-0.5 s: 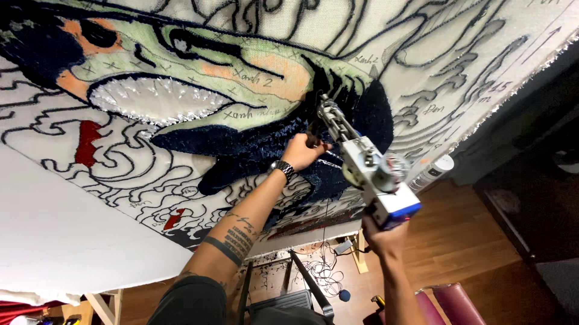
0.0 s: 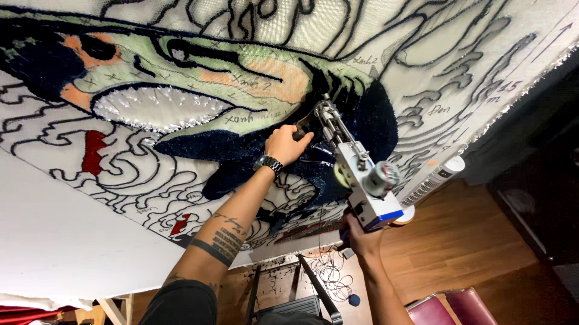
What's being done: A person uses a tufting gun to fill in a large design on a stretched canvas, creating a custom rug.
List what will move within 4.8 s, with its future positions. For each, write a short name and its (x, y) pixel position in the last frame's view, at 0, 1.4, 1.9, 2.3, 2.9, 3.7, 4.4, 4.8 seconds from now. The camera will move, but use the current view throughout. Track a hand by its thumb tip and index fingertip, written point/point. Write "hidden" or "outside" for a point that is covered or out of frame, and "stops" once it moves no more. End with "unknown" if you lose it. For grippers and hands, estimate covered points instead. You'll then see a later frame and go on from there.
white and blue tufting gun: (358, 168) (379, 163) (419, 186) (421, 190) (405, 192) (388, 178) (369, 174) (349, 177)
left hand: (308, 135)/(299, 146) (327, 136)/(319, 142) (366, 164)/(376, 161) (361, 180)/(374, 168) (324, 95)/(306, 97) (322, 93)/(306, 96) stops
right hand: (344, 214)/(345, 221) (371, 212)/(382, 206) (420, 245)/(420, 227) (424, 253)/(424, 232) (398, 251)/(395, 238) (383, 235)/(381, 221) (374, 220)/(377, 203) (345, 221)/(351, 225)

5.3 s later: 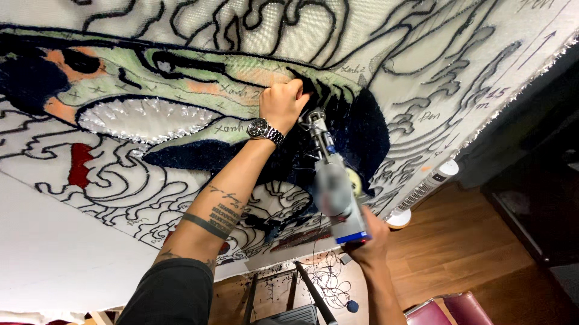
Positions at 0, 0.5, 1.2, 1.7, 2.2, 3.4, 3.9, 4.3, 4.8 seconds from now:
white and blue tufting gun: (334, 181) (348, 178) (348, 170) (353, 180) (331, 174) (341, 173) (346, 173) (347, 170) (368, 173)
left hand: (307, 96)/(294, 98) (306, 94)/(297, 106) (301, 144)/(291, 151) (290, 142)/(281, 136) (279, 133)/(273, 124) (279, 138)/(267, 138) (280, 138)/(268, 138) (280, 135)/(267, 135) (313, 156)/(301, 163)
right hand: (341, 225)/(347, 216) (337, 223)/(343, 218) (345, 215)/(348, 207) (332, 217)/(331, 205) (327, 221)/(335, 221) (344, 219)/(349, 213) (340, 222)/(346, 222) (340, 221)/(346, 217) (361, 215)/(378, 210)

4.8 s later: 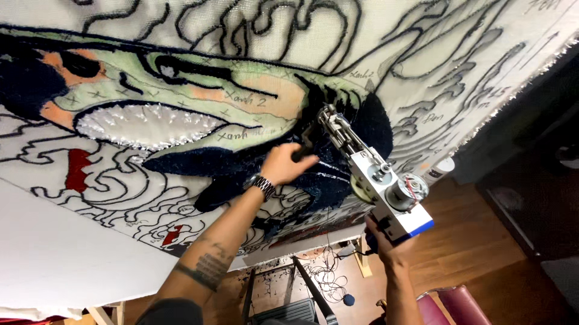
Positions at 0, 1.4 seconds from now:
white and blue tufting gun: (374, 177) (379, 213)
left hand: (317, 159)/(305, 165) (315, 210)/(313, 209)
right hand: (366, 218)/(382, 214) (382, 260)/(380, 259)

